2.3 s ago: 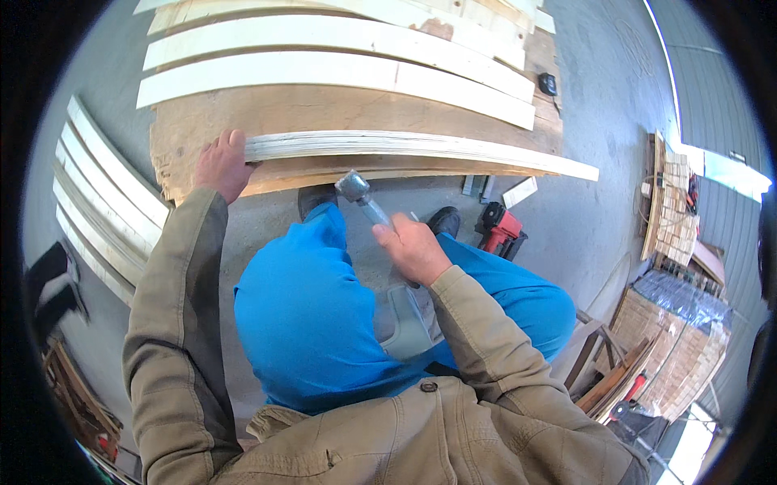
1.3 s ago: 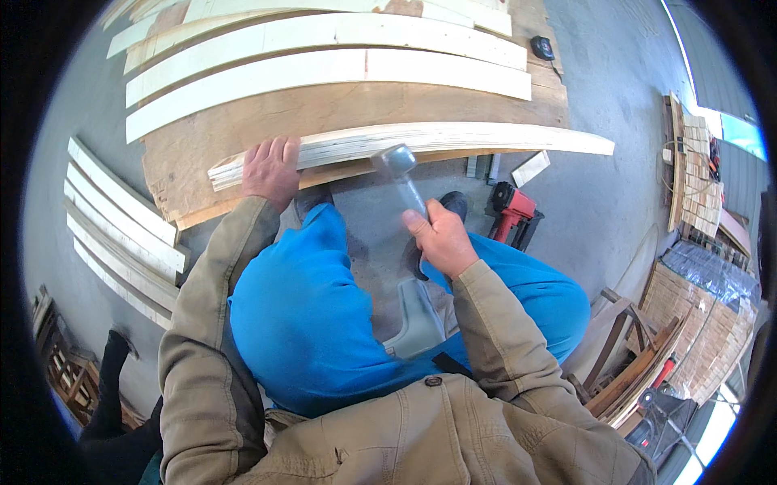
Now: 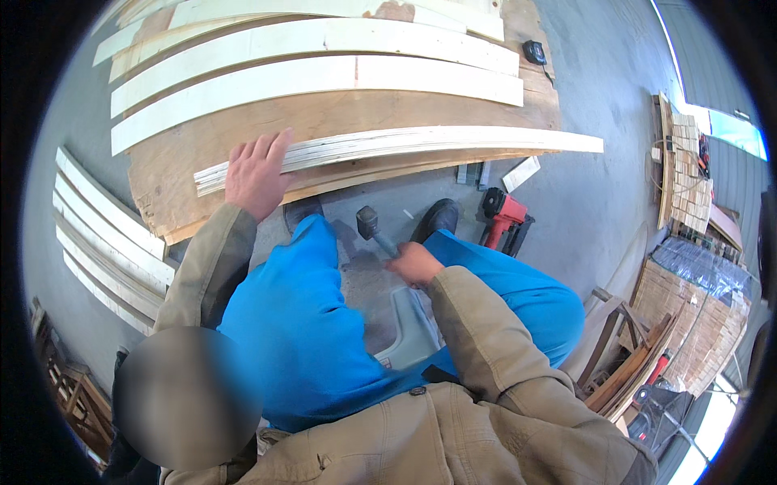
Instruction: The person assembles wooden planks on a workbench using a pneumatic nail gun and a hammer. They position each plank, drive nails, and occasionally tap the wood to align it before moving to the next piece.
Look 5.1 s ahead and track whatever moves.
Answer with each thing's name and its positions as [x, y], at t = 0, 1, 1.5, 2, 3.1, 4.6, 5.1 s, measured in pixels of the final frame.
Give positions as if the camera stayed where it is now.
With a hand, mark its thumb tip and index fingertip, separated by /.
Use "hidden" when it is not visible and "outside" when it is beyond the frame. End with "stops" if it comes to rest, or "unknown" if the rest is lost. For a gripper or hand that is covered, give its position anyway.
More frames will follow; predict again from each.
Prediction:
stack of pale wooden planks: [395, 141] [415, 153] [406, 165] [417, 164] [435, 141] [390, 130] [366, 129]
metal hammer: [380, 238] [387, 236] [388, 237] [389, 235] [373, 223] [420, 212] [422, 214]
left hand: [292, 171]/[285, 140] [289, 191]/[287, 147] [282, 189]/[291, 153] [283, 184]/[290, 154] [262, 172]/[281, 129] [198, 170]/[199, 140] [244, 172]/[243, 108]
right hand: [382, 265]/[398, 267] [377, 256]/[390, 271] [380, 255]/[396, 274] [379, 258]/[392, 269] [375, 247]/[380, 246] [400, 229]/[404, 233] [403, 232]/[409, 237]

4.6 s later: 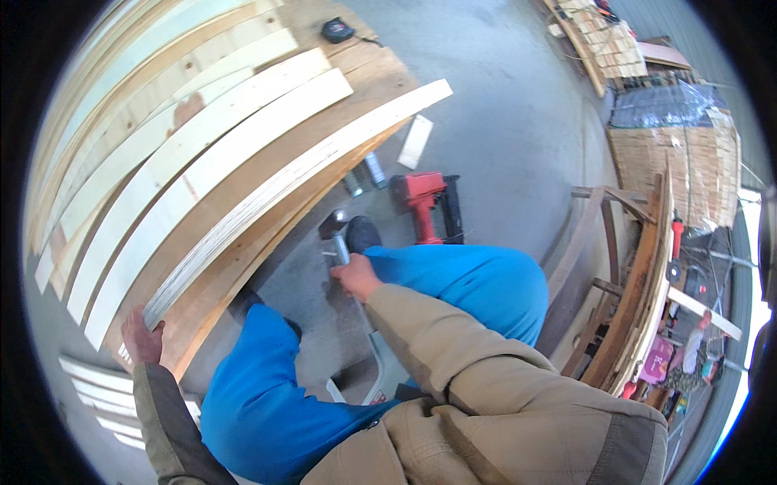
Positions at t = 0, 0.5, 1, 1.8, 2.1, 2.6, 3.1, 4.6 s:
stack of pale wooden planks: [273, 190] [242, 214] [254, 206] [237, 208] [238, 207] [246, 199] [207, 244] [199, 254]
metal hammer: [340, 244] [339, 248] [348, 243] [325, 134] [322, 121] [366, 103] [357, 122] [123, 294]
left hand: [156, 325]/[141, 306] [181, 311]/[145, 271] [244, 236]/[230, 209] [227, 235]/[211, 227] [226, 236]/[211, 229] [226, 237]/[210, 229] [230, 229]/[219, 225] [162, 315]/[145, 313]
right hand: [331, 270]/[338, 271] [332, 274]/[342, 274] [340, 268]/[351, 271] [331, 165]/[348, 172] [339, 155]/[358, 165] [373, 130]/[383, 149] [385, 130]/[393, 149] [186, 284]/[207, 275]

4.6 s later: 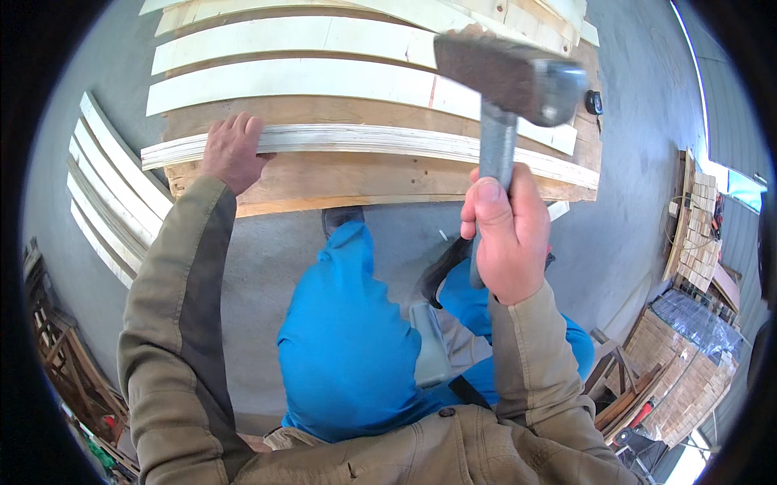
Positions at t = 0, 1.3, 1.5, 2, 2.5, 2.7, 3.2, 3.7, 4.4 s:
stack of pale wooden planks: [370, 139] [363, 139] [360, 140] [382, 138] [402, 145] [405, 143] [430, 140] [416, 137] [409, 156]
metal hammer: [498, 136] [367, 148] [379, 146] [428, 252] [426, 253] stops
left hand: [268, 149]/[257, 131] [273, 153]/[260, 134] [271, 151]/[260, 133] [266, 153]/[258, 124] [287, 157]/[287, 121] [282, 154]/[283, 119] [297, 139]/[285, 124] [298, 153]/[299, 112] [292, 170]/[306, 124]
right hand: [481, 184]/[471, 189] [372, 170]/[395, 184] [384, 174]/[405, 188] [416, 276]/[431, 280] [410, 264]/[413, 274] [410, 271]/[420, 271] [508, 187]/[529, 160] [497, 147]/[493, 127] [498, 179]/[496, 147]

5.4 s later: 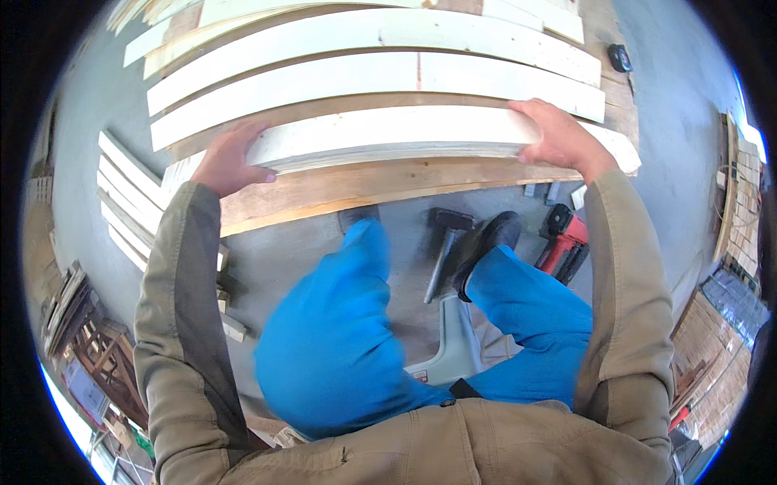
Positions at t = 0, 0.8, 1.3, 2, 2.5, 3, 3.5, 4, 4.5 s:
stack of pale wooden planks: [395, 133] [384, 154] [389, 162] [386, 173] [396, 160] [398, 157] [424, 151] [432, 139] [410, 145]
left hand: [266, 179]/[267, 125] [264, 191]/[262, 148] [272, 204]/[258, 164] [264, 208]/[266, 179] [276, 201]/[269, 159] [277, 198]/[274, 161] [257, 197]/[259, 156] stops
right hand: [525, 157]/[513, 106] [532, 163]/[521, 126] [543, 185]/[539, 135] [556, 184]/[544, 156] [561, 180]/[550, 134] [551, 169]/[538, 137] [534, 162]/[527, 145] [524, 158]/[518, 145] [529, 162]/[522, 136]

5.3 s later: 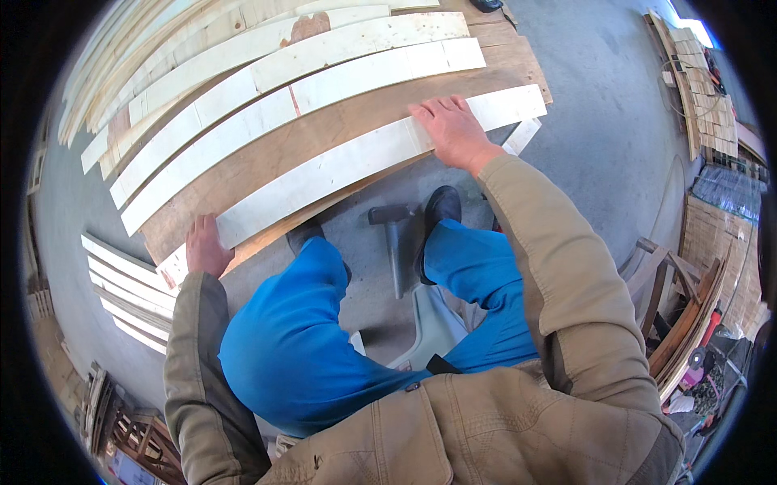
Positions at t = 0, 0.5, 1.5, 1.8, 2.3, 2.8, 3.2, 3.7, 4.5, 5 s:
stack of pale wooden planks: [338, 169] [347, 156] [365, 145] [354, 146] [327, 140] stops
red pneumatic nail gun: [518, 191] [518, 191] [507, 196] [514, 192] [546, 205] [545, 154] [528, 140] [526, 124] [322, 167] [292, 173]
left hand: [227, 245]/[215, 216] [254, 240]/[234, 186] [277, 222]/[273, 168] [256, 232]/[237, 182] [234, 275]/[209, 256] [256, 304]/[235, 291] [264, 315]/[245, 304] [268, 320]/[253, 310] [278, 323]/[268, 316] [289, 322]/[282, 315]
right hand: [436, 131]/[413, 109] [538, 167]/[548, 140] [491, 216]/[513, 209] [505, 211]/[519, 207] [538, 227]/[540, 220] [540, 197]/[539, 198] [518, 172]/[516, 164] [518, 164]/[513, 158] [341, 217]/[321, 193] [303, 221]/[291, 196]

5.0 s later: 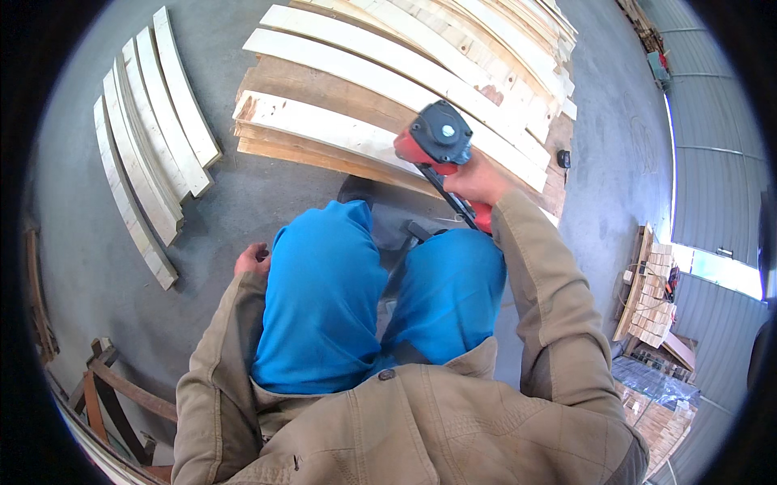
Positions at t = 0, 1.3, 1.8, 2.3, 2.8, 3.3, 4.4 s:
stack of pale wooden planks: [401, 150] [401, 150] [401, 150] [401, 172] [405, 152] [407, 149] [400, 164]
red pneumatic nail gun: [439, 152] [334, 104] [517, 184] [533, 241] [536, 243] [533, 246] [531, 246]
left hand: [273, 252]/[265, 243] [282, 258]/[273, 246] [327, 203]/[322, 166] [366, 165]/[387, 133] [394, 135]/[389, 113] [394, 141]/[395, 116] [378, 152]/[395, 126]
right hand: [443, 179]/[437, 161] [346, 130]/[340, 116] [517, 204]/[512, 191] [539, 260]/[539, 252] [540, 261]/[540, 255] [536, 264]/[535, 259] [535, 266]/[535, 261]

